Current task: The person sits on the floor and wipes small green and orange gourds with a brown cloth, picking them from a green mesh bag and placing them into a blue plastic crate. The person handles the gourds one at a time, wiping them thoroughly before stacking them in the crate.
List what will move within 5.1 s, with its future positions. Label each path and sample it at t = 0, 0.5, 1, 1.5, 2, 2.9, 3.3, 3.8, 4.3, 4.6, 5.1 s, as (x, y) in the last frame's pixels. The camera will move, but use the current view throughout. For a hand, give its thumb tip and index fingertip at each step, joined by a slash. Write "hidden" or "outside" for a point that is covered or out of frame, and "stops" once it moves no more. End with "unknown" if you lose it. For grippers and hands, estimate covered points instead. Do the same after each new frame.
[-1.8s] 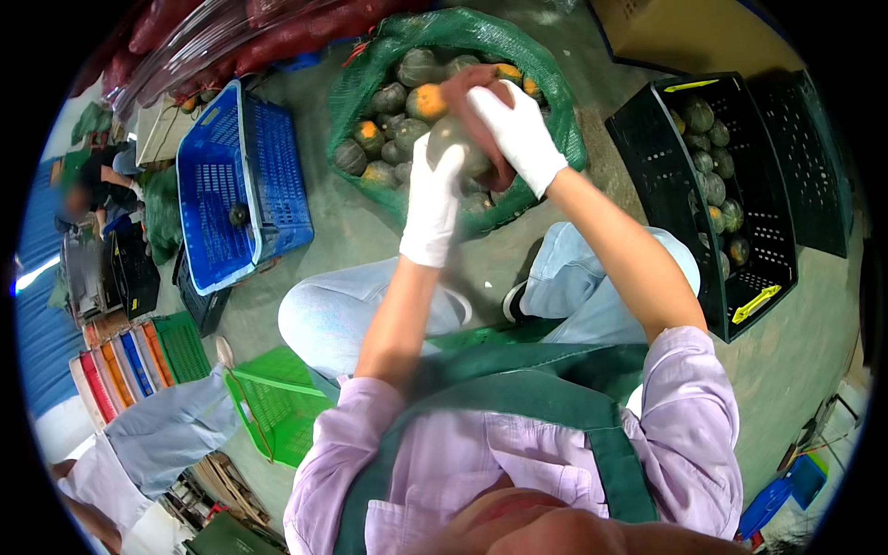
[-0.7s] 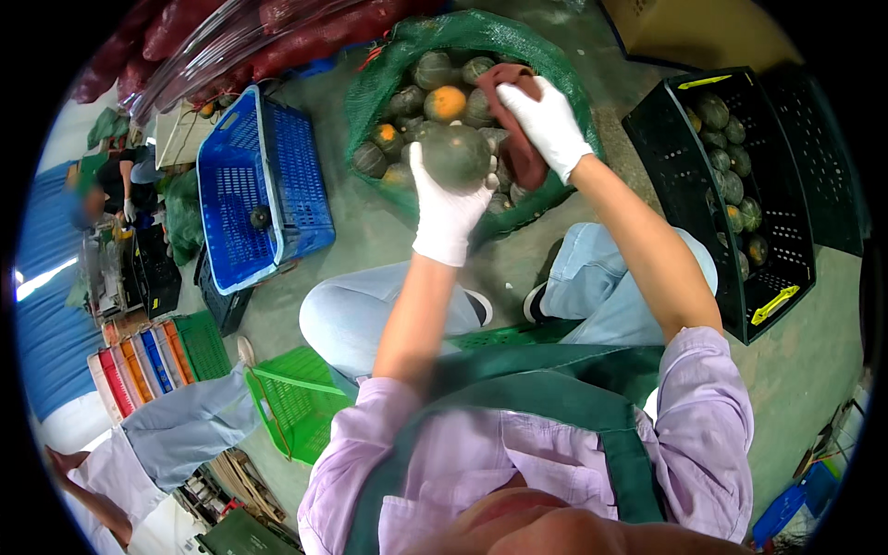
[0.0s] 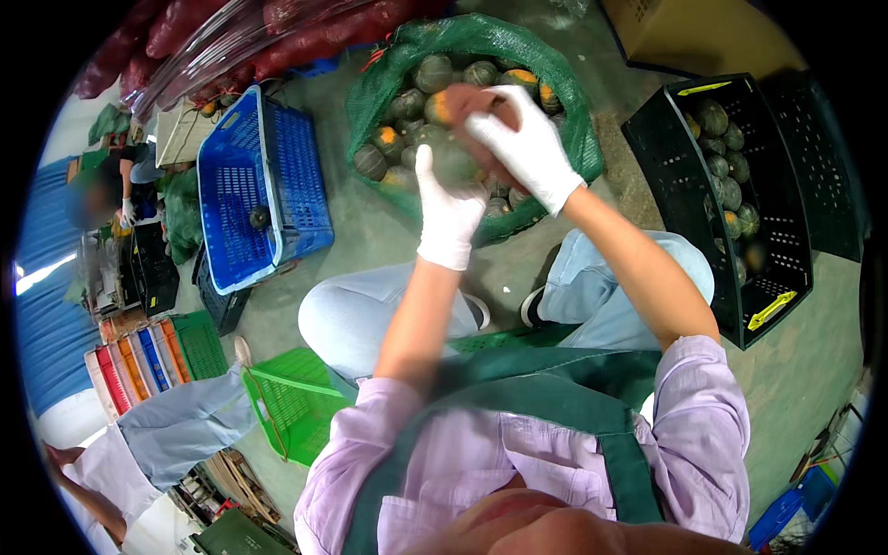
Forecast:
brown cloth: (477, 122) (514, 126) (492, 112) (600, 80) (605, 82) (593, 146) (700, 96) (629, 93) (568, 172) (659, 90) (665, 85)
small green gourd: (452, 158) (476, 169) (503, 163) (355, 211) (272, 250) stops
dark green ribbed gourd: hidden hidden (440, 154) (440, 154) (464, 146) (552, 62) hidden hidden hidden hidden hidden
dark green gourd: hidden hidden hidden (466, 185) (466, 185) (466, 185) (466, 185) (464, 184) (529, 116) (684, 53) hidden
left hand: (420, 144)/(462, 130) (449, 158)/(472, 135) (513, 185)/(474, 128) (281, 187)/(249, 183) (462, 170)/(471, 136) (533, 68)/(519, 48) (481, 195)/(463, 173) (473, 184)/(460, 174) (500, 112)/(517, 106) (471, 163)/(481, 170) (451, 148)/(468, 157)
right hand: (481, 117)/(493, 95) (507, 95)/(502, 92) (485, 117)/(488, 106) (624, 30)/(605, 19) (626, 32)/(603, 25) (603, 66)/(568, 77) (737, 77)/(716, 60) (634, 63)/(618, 46) (542, 105)/(531, 115) (678, 56)/(659, 46) (669, 68)/(668, 31)

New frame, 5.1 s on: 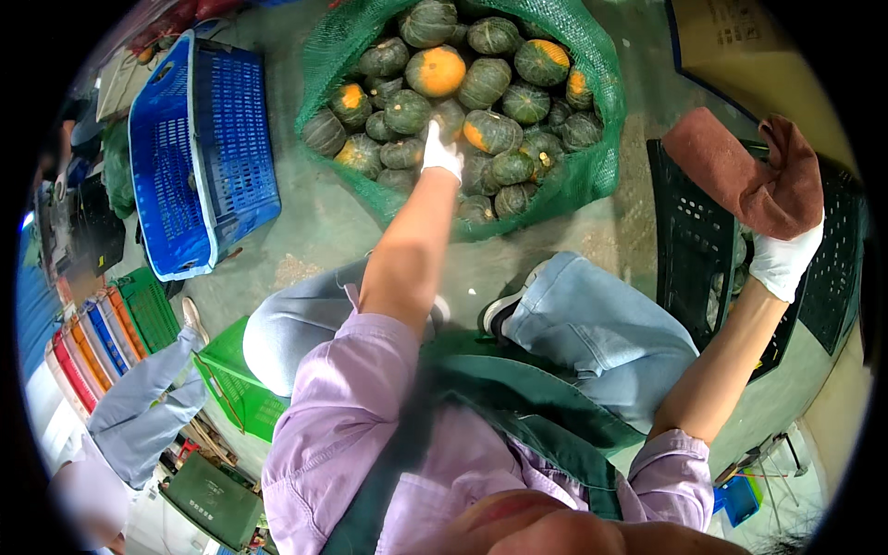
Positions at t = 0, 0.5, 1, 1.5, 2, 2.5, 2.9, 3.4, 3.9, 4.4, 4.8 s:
brown cloth: (749, 176) (731, 166) (697, 171) (696, 160) (718, 173) (724, 193) (691, 162) (462, 190) (356, 234) (465, 188) (469, 169)
gray-green gourd with orange patch: (444, 121) (442, 144) (225, 345) (260, 421) hidden hidden hidden (275, 411) (275, 411) hidden hidden
round green gourd: hidden hidden (480, 177) (480, 177) (480, 177) (501, 161) (497, 157) (423, 318) (397, 283) (378, 256) (419, 273)
left hand: (429, 115)/(448, 124) (438, 138)/(440, 134) (269, 209)/(279, 176) (245, 396)/(258, 393) (267, 124)/(271, 104) (520, 141)/(466, 138) (469, 128)/(503, 127) (419, 222)/(445, 173) (342, 182)/(410, 150) (353, 192)/(375, 162) (457, 291)/(398, 180)
right hand: (768, 165)/(788, 121) (766, 152)/(768, 104) (781, 159)/(734, 94) (786, 160)/(736, 86) (786, 166)/(765, 103) (759, 164)/(755, 109) (761, 141)/(731, 99) (476, 181)/(474, 128) (416, 243)/(431, 157) (471, 138)/(463, 123) (469, 159)/(459, 147)

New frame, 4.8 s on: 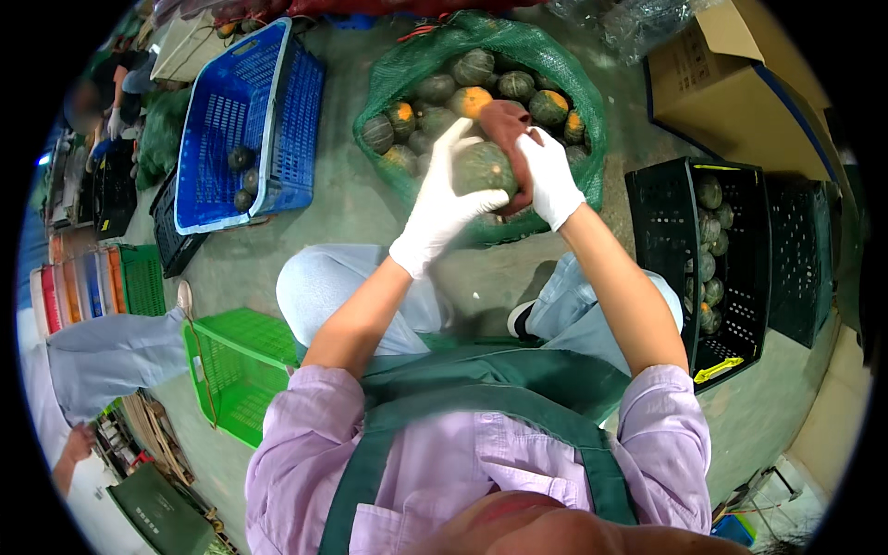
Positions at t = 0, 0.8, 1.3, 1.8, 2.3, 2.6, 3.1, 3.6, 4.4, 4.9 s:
brown cloth: (508, 143) (516, 134) (522, 147) (550, 136) (646, 128) (656, 145) (574, 188) (542, 229) (572, 180) (705, 145)
round green gourd: (484, 173) (497, 179) (455, 169) hidden hidden hidden hidden hidden hidden hidden
green gourd with orange spot: (432, 166) (432, 166) (432, 166) (432, 166) (432, 166) (427, 168) (510, 148) (516, 162) (597, 118) hidden
left hand: (505, 194)/(470, 131) (511, 208)/(486, 134) (429, 130)/(464, 136) (387, 107)/(390, 98) (432, 141)/(425, 122) (436, 172)/(439, 161) (485, 167)/(514, 153) (484, 181)/(498, 141) (527, 122)/(516, 97) (447, 226)/(443, 228)
right hand: (510, 133)/(502, 131) (524, 136)/(513, 135) (534, 123)/(523, 118) (580, 113)/(571, 107) (687, 112)/(669, 96) (683, 131)/(676, 114) (586, 174)/(581, 170) (539, 172)/(521, 165) (611, 134)/(575, 130) (733, 151)/(731, 138)

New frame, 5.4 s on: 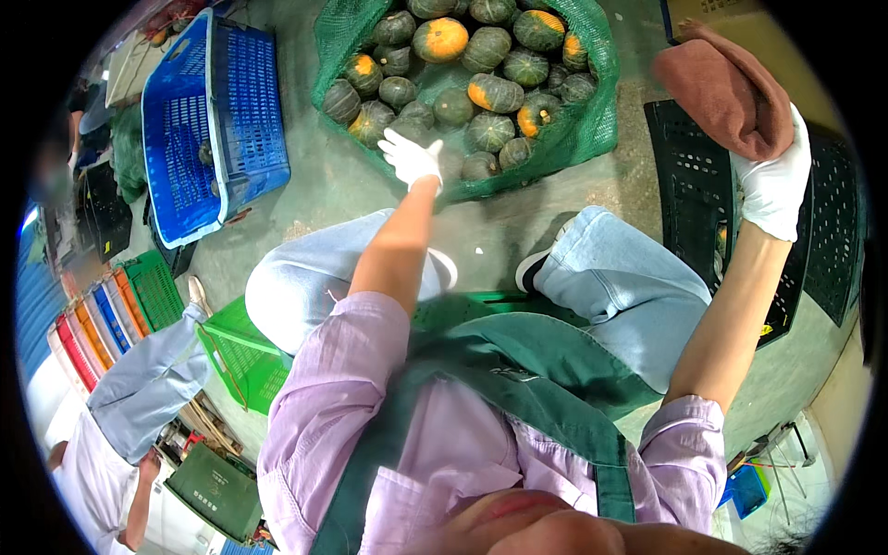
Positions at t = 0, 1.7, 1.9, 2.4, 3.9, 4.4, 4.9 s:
brown cloth: (727, 94) (665, 90) (777, 117) (657, 91) (674, 88) (779, 128) (696, 114)
dark green gourd: (408, 136) (715, 59) hidden hidden hidden hidden hidden
striped green gourd: hidden hidden (445, 160) (443, 151) (726, 68) (811, 167) hidden
green gourd with orange spot: (479, 168) (479, 168) (479, 168) (479, 168) (479, 168) (479, 168) (491, 149)
left hand: (439, 143)/(389, 129) (461, 82)/(458, 76) (463, 171)/(454, 145) (443, 136)/(427, 134) (482, 177)/(453, 155) (462, 132)/(449, 127) (488, 125)/(478, 124)
right hand: (783, 106)/(763, 80) (696, 83)/(680, 70) (770, 116)/(785, 92) (686, 70)/(668, 47) (725, 89)/(734, 71) (770, 129)/(788, 101) (748, 110)/(727, 76)

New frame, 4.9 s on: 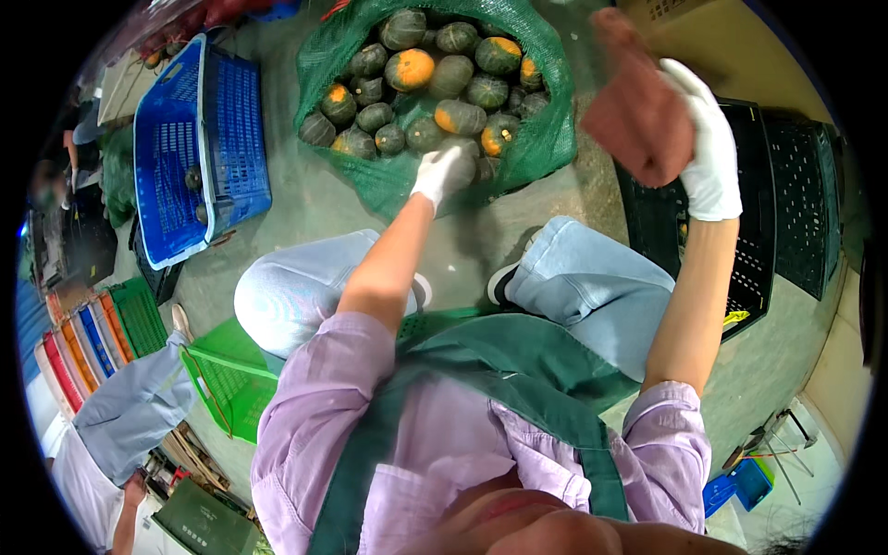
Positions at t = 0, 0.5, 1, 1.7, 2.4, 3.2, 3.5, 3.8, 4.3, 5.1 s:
brown cloth: (637, 108) (557, 186) (719, 119) (625, 99) (541, 185) (516, 63) (523, 77) (483, 74) (549, 91) (642, 68)
green gourd with orange spot: (457, 164) (463, 121) hidden hidden hidden hidden hidden hidden hidden hidden
round green gourd: (423, 135) hidden hidden (415, 138) (453, 106) (499, 123) (552, 151) (529, 144) (495, 136) hidden
left hand: (455, 146)/(446, 146) (437, 94)/(489, 94) (450, 128)/(436, 110) (429, 156)/(418, 127) (419, 92)/(456, 91) (476, 85)/(488, 79) (521, 123)/(531, 98) (460, 78)/(491, 72) (466, 91)/(509, 87) (187, 111)/(204, 108)
right hand: (684, 95)/(662, 69) (521, 146)/(533, 101) (713, 109)/(707, 78) (664, 73)/(642, 60) (516, 139)/(515, 116) (536, 85)/(545, 57) (555, 76)/(540, 84) (509, 92)/(526, 55) (587, 58)/(564, 58) (698, 61)/(672, 46)

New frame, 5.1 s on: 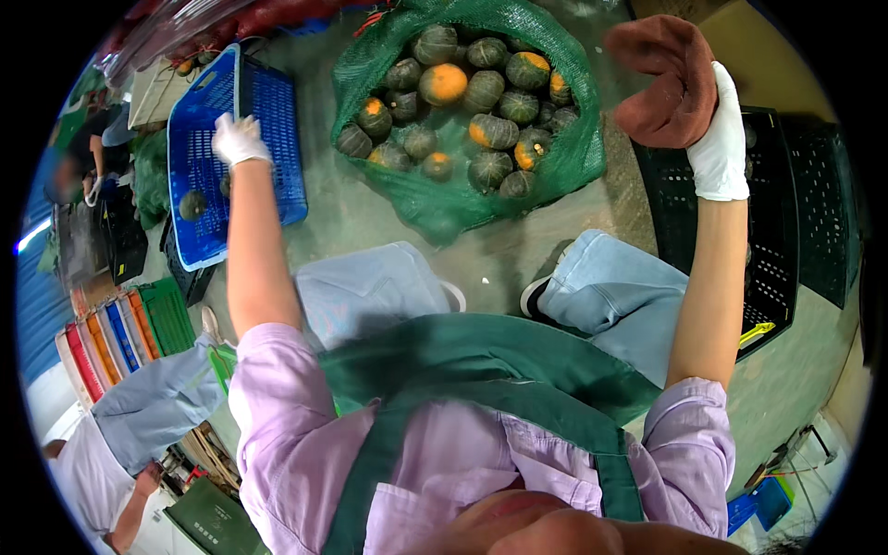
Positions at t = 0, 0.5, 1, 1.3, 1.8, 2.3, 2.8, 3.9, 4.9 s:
brown cloth: (666, 83) (640, 110) (612, 168) (599, 169) (588, 107) (580, 163) (580, 117) (757, 127) (687, 106)
large green and orange gourd: (493, 132) (499, 132) (491, 118) (503, 109) (555, 126) (523, 114) (462, 125) hidden hidden
left hand: (226, 117)/(242, 115) (497, 118)/(462, 133) (476, 126)/(479, 105) (474, 109)/(509, 100) (529, 128)/(535, 101) (485, 121)/(492, 80) (483, 118)/(490, 90) (493, 76)/(478, 89) (476, 90)/(521, 86)
right hand: (718, 73)/(692, 59) (662, 96)/(648, 78) (602, 136)/(583, 125) (585, 127)/(578, 117) (595, 87)/(602, 80) (581, 104)/(552, 98) (593, 101)/(586, 87) (802, 146)/(779, 119) (725, 97)/(708, 83)

